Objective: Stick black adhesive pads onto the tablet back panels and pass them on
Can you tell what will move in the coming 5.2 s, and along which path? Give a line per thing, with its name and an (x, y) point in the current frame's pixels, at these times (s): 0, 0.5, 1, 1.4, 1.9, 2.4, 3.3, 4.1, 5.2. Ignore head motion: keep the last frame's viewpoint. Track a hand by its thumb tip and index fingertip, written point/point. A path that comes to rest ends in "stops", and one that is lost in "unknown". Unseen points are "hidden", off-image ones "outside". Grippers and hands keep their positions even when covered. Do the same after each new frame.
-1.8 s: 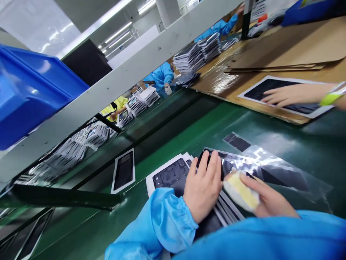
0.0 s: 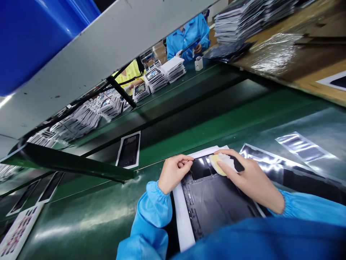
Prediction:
yellow and white wiping pad: (222, 164) (222, 164) (221, 164) (221, 164) (220, 165) (219, 165) (219, 165) (242, 160) (241, 190)
left hand: (190, 163)/(194, 161) (190, 163)/(193, 162) (190, 163)/(194, 162) (191, 163)/(194, 161) (191, 166)/(193, 162) (191, 166)/(194, 162) (189, 182)/(200, 176) (199, 178)/(209, 171) (196, 151)/(191, 135)
right hand: (220, 164)/(216, 156) (220, 164)/(217, 157) (220, 164)/(216, 157) (218, 165)/(214, 157) (217, 165)/(214, 157) (218, 166)/(214, 157) (214, 164)/(210, 156) (239, 162)/(235, 153) (250, 178)/(233, 168)

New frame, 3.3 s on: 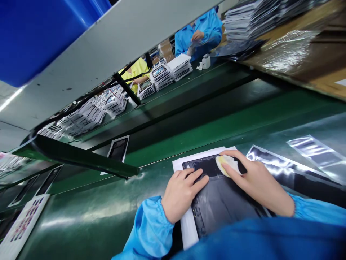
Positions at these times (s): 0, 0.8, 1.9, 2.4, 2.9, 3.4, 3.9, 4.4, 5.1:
yellow and white wiping pad: (228, 165) (253, 161) (253, 192) (330, 157) outside (342, 195) (327, 182) outside outside
black tablet back panel on white sheet: (221, 201) (221, 201) (229, 203) (191, 132) (164, 140) (152, 146) stops
black adhesive pad: (207, 167) (207, 167) (213, 161) (190, 106) hidden hidden hidden hidden hidden
black adhesive pad: hidden hidden hidden hidden (331, 150) (331, 150) (335, 151) (334, 133) (304, 166)
short clear backing film: (316, 152) (316, 152) (316, 152) (316, 152) (316, 152) (316, 152) outside outside (331, 165)
left hand: (195, 180)/(206, 176) (205, 178)/(216, 171) (205, 150)/(200, 133) (170, 138)/(172, 137) (172, 130)/(175, 127) (307, 156)/(313, 144) (322, 159)/(315, 144) (336, 134)/(325, 136) (306, 208)/(323, 165)
right hand: (223, 164)/(219, 156) (251, 163)/(245, 153) (263, 181)/(245, 169) outside/(320, 132) outside outside/(328, 180) (324, 174)/(311, 169) outside/(332, 177) outside/(323, 174)

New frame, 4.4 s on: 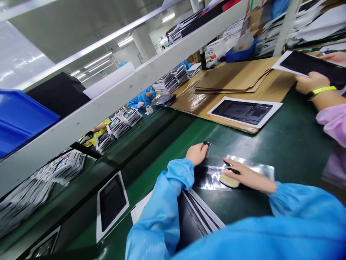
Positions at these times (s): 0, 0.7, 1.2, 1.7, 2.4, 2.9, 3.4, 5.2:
yellow and white wiping pad: (229, 178) (202, 200) (180, 207) (176, 184) (171, 191) stops
black adhesive pad: (206, 146) (181, 179) (162, 212) (161, 200) (159, 202) stops
short clear backing film: (246, 167) (229, 158) stops
left hand: (206, 146)/(208, 147) (198, 204)/(189, 173) (160, 208)/(162, 200) (151, 202)/(154, 197) (154, 202)/(156, 198) (155, 201)/(157, 198) (154, 202)/(157, 198) (155, 212)/(159, 207)
right hand: (224, 174)/(221, 170) (201, 187)/(192, 178) (176, 201)/(171, 197) (173, 181)/(172, 178) (170, 193)/(168, 184) (169, 192)/(167, 184) (168, 194)/(167, 185) (168, 196)/(167, 187)

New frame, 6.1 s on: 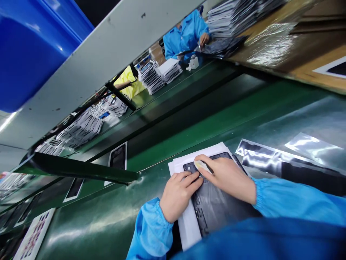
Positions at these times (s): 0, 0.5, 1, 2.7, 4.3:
yellow and white wiping pad: (203, 167) (233, 165) hidden outside hidden
black tablet back panel on white sheet: (221, 199) (221, 199) (224, 197) (157, 143) (131, 156)
short clear backing film: (315, 149) (315, 149) (315, 149) (334, 156) hidden
long clear film strip with black pads: (295, 168) (295, 168) (295, 168) (295, 168) (304, 170)
left hand: (194, 183)/(202, 179) (190, 183)/(203, 180) (205, 157)/(204, 160) (164, 131)/(167, 130) (326, 194)/(339, 173)
right hand: (203, 166)/(199, 160) (226, 167)/(221, 159) unknown

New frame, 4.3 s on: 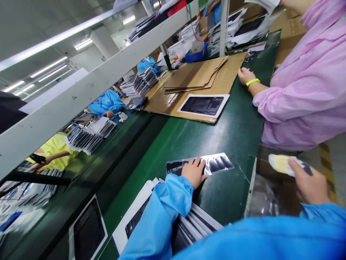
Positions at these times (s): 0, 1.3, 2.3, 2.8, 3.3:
yellow and white wiping pad: (285, 165) (208, 169) hidden hidden hidden
black adhesive pad: (175, 168) (177, 171) (148, 206) (151, 213) (150, 214)
long clear film strip with black pads: (201, 165) (194, 166) (186, 171) (182, 173) (182, 173)
left hand: (207, 177)/(205, 161) (196, 173)/(198, 171) (133, 205)/(135, 209) (133, 218)/(135, 220) (135, 216)/(137, 218)
right hand: (287, 159)/(279, 153) (206, 160)/(199, 160) unknown

